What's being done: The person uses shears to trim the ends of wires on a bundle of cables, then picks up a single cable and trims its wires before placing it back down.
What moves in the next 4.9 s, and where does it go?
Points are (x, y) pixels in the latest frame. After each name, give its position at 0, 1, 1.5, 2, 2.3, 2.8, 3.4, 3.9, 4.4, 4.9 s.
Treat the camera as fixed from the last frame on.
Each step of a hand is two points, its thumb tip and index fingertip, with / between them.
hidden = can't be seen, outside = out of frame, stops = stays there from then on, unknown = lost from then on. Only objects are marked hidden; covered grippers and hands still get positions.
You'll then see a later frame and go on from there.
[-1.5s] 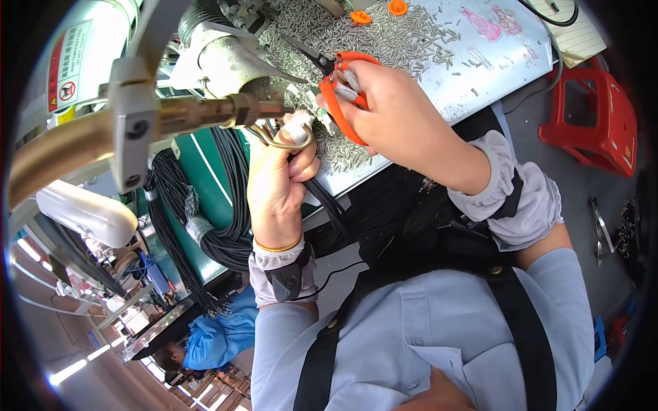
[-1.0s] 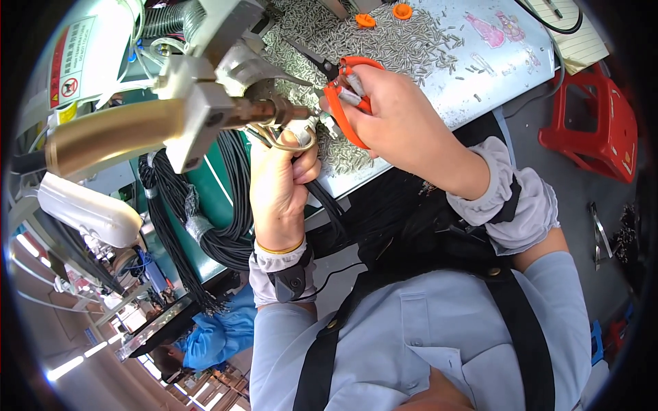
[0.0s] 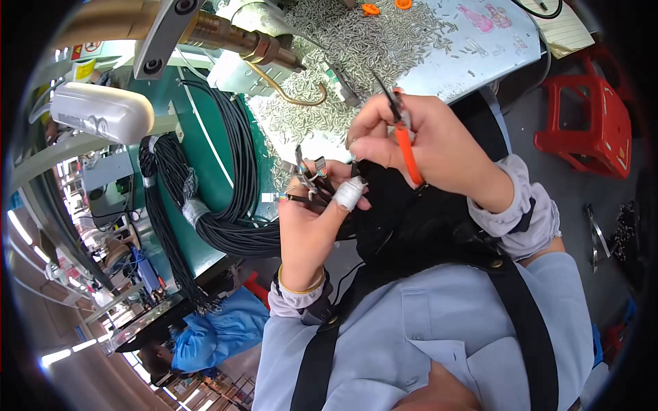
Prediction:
orange-handled shears: (401, 128) (396, 152) (395, 167) (382, 165) (393, 92) (342, 54) (365, 65) (422, 119) (343, 44) (340, 45)
bunch of black cables with connectors: (321, 190) (322, 200) (300, 194) (299, 172) (322, 163) (312, 157) (321, 170) (303, 178) (315, 157) (312, 156)
left hand: (355, 189)/(345, 160) (355, 177)/(338, 158) (337, 179)/(327, 165) (334, 156)/(328, 146) (309, 99)/(309, 99) (307, 102)/(306, 99) (316, 113)/(315, 109) (336, 164)/(336, 158) (312, 91)/(313, 88) (307, 99)/(306, 97)
right hand: (367, 150)/(361, 134) (364, 150)/(369, 147) (374, 183)/(393, 173) (374, 184)/(394, 187) (365, 109)/(372, 115) (338, 71)/(351, 77) (344, 87)/(352, 97) (390, 130)/(397, 130) (338, 66)/(346, 73) (338, 66)/(344, 74)

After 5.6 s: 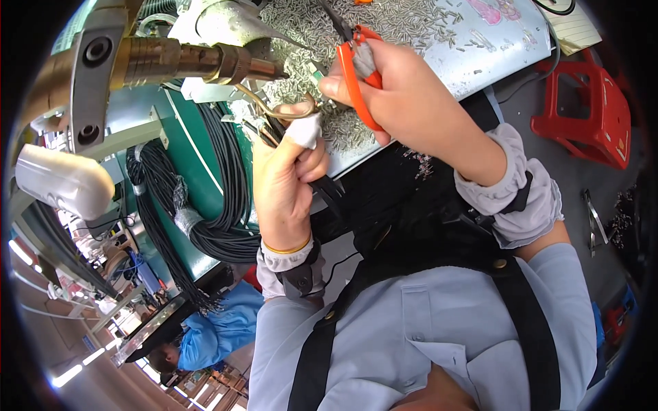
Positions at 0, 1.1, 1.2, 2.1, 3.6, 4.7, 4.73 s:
orange-handled shears: (351, 49) (423, 221) (427, 231) (397, 235) (407, 203) (389, 193) (387, 192)
bunch of black cables with connectors: (317, 181) (359, 230) (325, 250) (365, 244) (320, 227) (310, 222) (310, 223)
left hand: (300, 124)/(307, 110) (369, 216)/(377, 193) (326, 241)/(328, 201) (392, 231)/(401, 218) (337, 228)/(335, 197) (344, 205)/(332, 189) (344, 204)/(331, 188)
right hand: (326, 84)/(348, 94) (427, 227)/(427, 219) (432, 232)/(432, 225) (378, 238)/(365, 220) (377, 206)/(370, 192) (374, 217)/(403, 197) (372, 217)/(402, 197)

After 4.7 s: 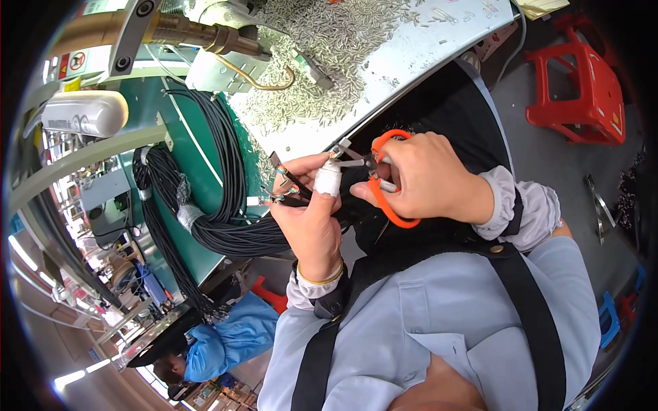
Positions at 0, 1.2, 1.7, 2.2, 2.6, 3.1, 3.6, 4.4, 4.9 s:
orange-handled shears: (374, 165) (314, 42) (322, 42) (353, 73) (380, 140) (391, 121) (388, 146) (374, 139) (385, 90)
bunch of black cables with connectors: (299, 194) (293, 140) (298, 145) (301, 156) (298, 166) (303, 168) (313, 175) (292, 169) (310, 148)
left hand: (331, 174)/(319, 161) (280, 88)/(278, 94) (283, 92)/(287, 90) (331, 143)/(330, 123) (331, 145)/(317, 130) (331, 145)/(319, 126) (335, 155)/(325, 126) (331, 143)/(313, 131) (294, 95)/(295, 89)
right hand: (362, 191)/(390, 170) (317, 58)/(321, 61) (312, 65)/(325, 65) (333, 113)/(339, 99) (344, 132)/(339, 113) (352, 120)/(348, 115) (354, 126)/(354, 118) (360, 164)/(384, 144) (353, 109)/(371, 115)

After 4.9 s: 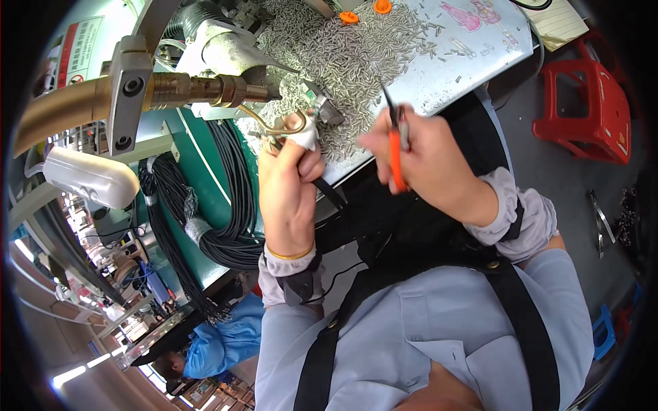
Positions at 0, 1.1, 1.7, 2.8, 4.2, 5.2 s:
orange-handled shears: (396, 128) (334, 75) (378, 147) (401, 179) (406, 187) (397, 160)
bunch of black cables with connectors: (319, 183) (304, 180) (325, 204) (313, 218) (328, 214) (307, 199)
left hand: (304, 129)/(305, 120) (292, 126)/(296, 122) (357, 191)/(360, 175) (342, 194)/(305, 171) (352, 199)/(317, 178) (347, 180)/(339, 166)
right hand: (363, 148)/(380, 152) (328, 100)/(337, 97) (368, 171)/(360, 154) (358, 177)/(354, 168) (364, 176)/(360, 165) (363, 162)/(365, 164)

